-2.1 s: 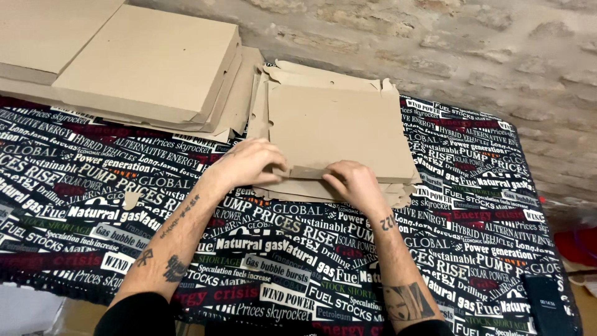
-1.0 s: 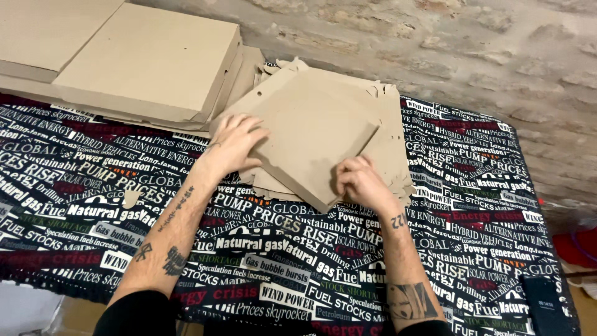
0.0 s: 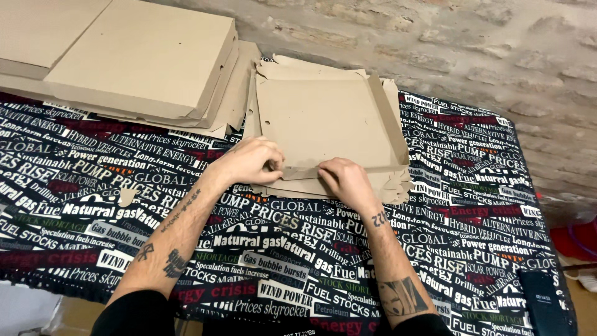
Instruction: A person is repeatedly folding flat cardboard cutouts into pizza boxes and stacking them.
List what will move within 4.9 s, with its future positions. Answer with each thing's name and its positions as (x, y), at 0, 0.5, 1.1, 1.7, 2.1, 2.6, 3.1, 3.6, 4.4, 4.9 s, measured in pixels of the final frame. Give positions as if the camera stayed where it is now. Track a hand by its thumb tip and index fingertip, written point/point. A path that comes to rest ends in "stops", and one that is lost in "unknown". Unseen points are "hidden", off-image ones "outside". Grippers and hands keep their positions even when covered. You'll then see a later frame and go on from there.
brown cardboard pizza box lid: (326, 127) (331, 125) (312, 121) (325, 121) (330, 122) (309, 104) (164, 56) (122, 54) (113, 64) (134, 53)
left hand: (281, 177)/(278, 175) (287, 179)/(287, 167) (268, 171)/(266, 164) (275, 174)/(270, 170) (283, 179)/(282, 159) (251, 125)/(249, 116) (77, 89)/(75, 84) (66, 85)/(51, 54) (174, 131)/(176, 130) (169, 129)/(171, 130)
right hand: (320, 172)/(316, 169) (315, 177)/(306, 177) (364, 161)/(356, 146) (325, 173)/(321, 170) (319, 172)/(315, 170) (344, 153)/(344, 141) (345, 155)/(345, 146) (322, 191)/(319, 171) (331, 176)/(323, 170) (334, 175)/(324, 171)

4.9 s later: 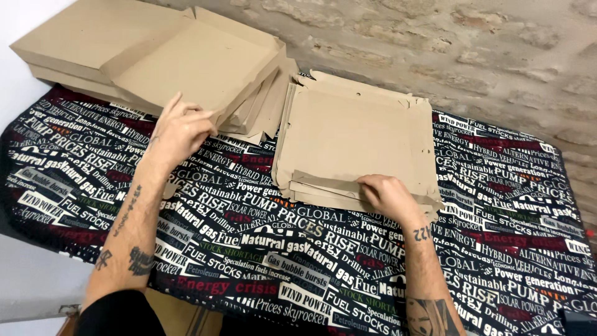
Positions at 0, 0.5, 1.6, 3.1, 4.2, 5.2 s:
left hand: (216, 133)/(219, 134) (279, 181)/(280, 170) (305, 174)/(309, 165) (306, 177)/(303, 174) (285, 169)/(286, 165) (314, 181)/(312, 178)
right hand: (365, 189)/(356, 183) (363, 187)/(357, 183) (361, 189)/(348, 183) (366, 186)/(356, 180) (409, 170)/(410, 156) (350, 189)/(339, 185)

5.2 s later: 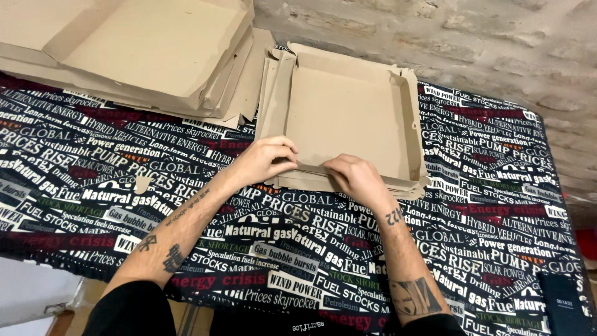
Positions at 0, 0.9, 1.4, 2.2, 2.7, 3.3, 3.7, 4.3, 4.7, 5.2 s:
brown cardboard pizza box lid: (151, 42) (151, 42) (151, 42) (153, 40) (161, 49) (448, 90) (382, 89) (355, 111) (347, 117) (345, 119)
brown cardboard pizza box base: (347, 119) (348, 109) (344, 112) (340, 121) (344, 115) (337, 148) (333, 168) hidden hidden hidden
left hand: (295, 166)/(293, 163) (287, 163)/(291, 151) (291, 162)/(289, 160) (219, 100)/(210, 79) (197, 96)/(187, 97) (243, 69)/(263, 72) (258, 83)/(250, 88) (286, 141)/(265, 143) (282, 150)/(259, 135) (298, 120)/(276, 118)
right hand: (333, 172)/(322, 169) (330, 169)/(329, 157) (329, 165)/(329, 165) (312, 171)/(311, 170) (331, 161)/(330, 155) (462, 148)/(441, 126) (486, 175)/(429, 163) (411, 166)/(417, 161) (398, 162)/(407, 159) (391, 144)/(406, 142)

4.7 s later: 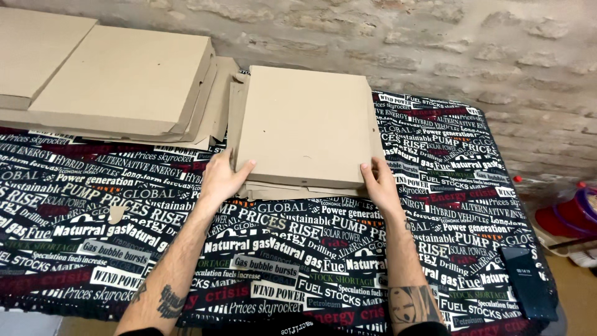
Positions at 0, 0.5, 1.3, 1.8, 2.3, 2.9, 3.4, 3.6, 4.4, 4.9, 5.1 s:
brown cardboard pizza box lid: (308, 125) (307, 127) (296, 170) (295, 161) (291, 162) (289, 180) (303, 156) (296, 156) (103, 92) (73, 78) (34, 58)
left hand: (253, 162)/(230, 151) (266, 133)/(246, 134) (254, 104)/(238, 111) (249, 96)/(244, 101) (245, 89)/(238, 95) (240, 98)/(245, 102) (247, 166)/(233, 139) (217, 167)/(214, 140) outside (138, 131)/(141, 117) (103, 124)/(107, 111)
right hand: (361, 162)/(370, 158) (354, 147)/(368, 143) (343, 131)/(353, 140) (347, 122)/(352, 133) (355, 119)/(355, 123) (344, 130)/(355, 122) (372, 127)/(382, 121) (370, 124)/(376, 117) (341, 135)/(332, 129) (332, 141)/(323, 136) (330, 143)/(321, 136)

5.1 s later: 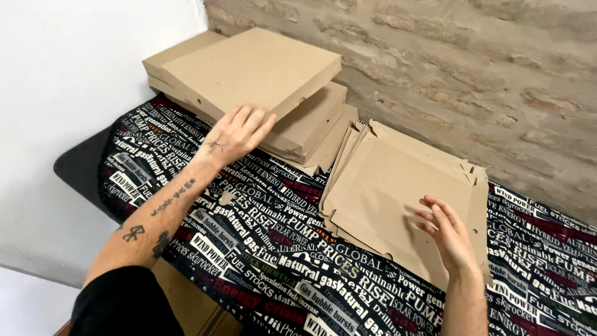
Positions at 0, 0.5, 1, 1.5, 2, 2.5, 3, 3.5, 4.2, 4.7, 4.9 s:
brown cardboard pizza box lid: (252, 71) (193, 56) (194, 55) (204, 52) (206, 58) (203, 54) (208, 59) stops
closed brown pizza box: (308, 114) (308, 114) (308, 114) (308, 114) (308, 114) (308, 114) (308, 114) (287, 94) stops
left hand: (263, 125)/(270, 117) (206, 108)/(219, 92) (213, 101)/(204, 87) (237, 93)/(222, 85) (216, 101)/(210, 92) (209, 96)/(207, 85) (226, 99)/(211, 83) (281, 126)/(244, 114) (286, 135)/(262, 141) (287, 133)/(261, 139) (287, 137)/(254, 131)
right hand: (435, 208)/(425, 199) (428, 210)/(420, 201) (429, 212)/(420, 202) (425, 212)/(417, 203) (426, 212)/(417, 203) (421, 212)/(413, 204) (423, 213)/(415, 203) (422, 211)/(416, 202) (384, 236)/(391, 210) (372, 244)/(384, 213) (364, 249)/(375, 217)

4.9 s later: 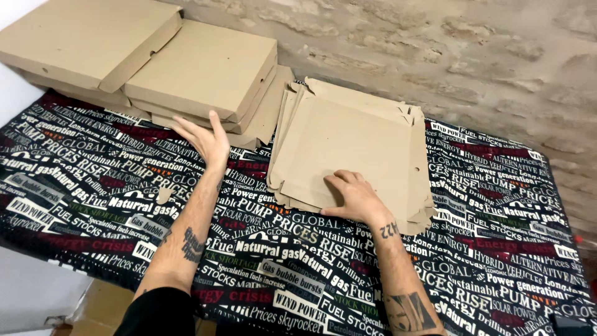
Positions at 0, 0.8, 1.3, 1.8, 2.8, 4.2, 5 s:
flat brown cardboard cutout: (354, 149) (360, 147) (362, 145) (357, 146) (358, 142) (331, 141) (351, 142)
left hand: (217, 117)/(177, 118) (274, 176)/(280, 172) (297, 172)/(298, 172) (272, 155)/(287, 138) (288, 188)/(295, 178) (275, 168)/(283, 144) (279, 184)/(289, 171)
right hand: (321, 217)/(326, 181) (343, 185)/(334, 181) (339, 187)/(328, 183) (351, 198)/(337, 201) (343, 188)/(336, 185) (374, 189)/(367, 193) (336, 188)/(330, 183)

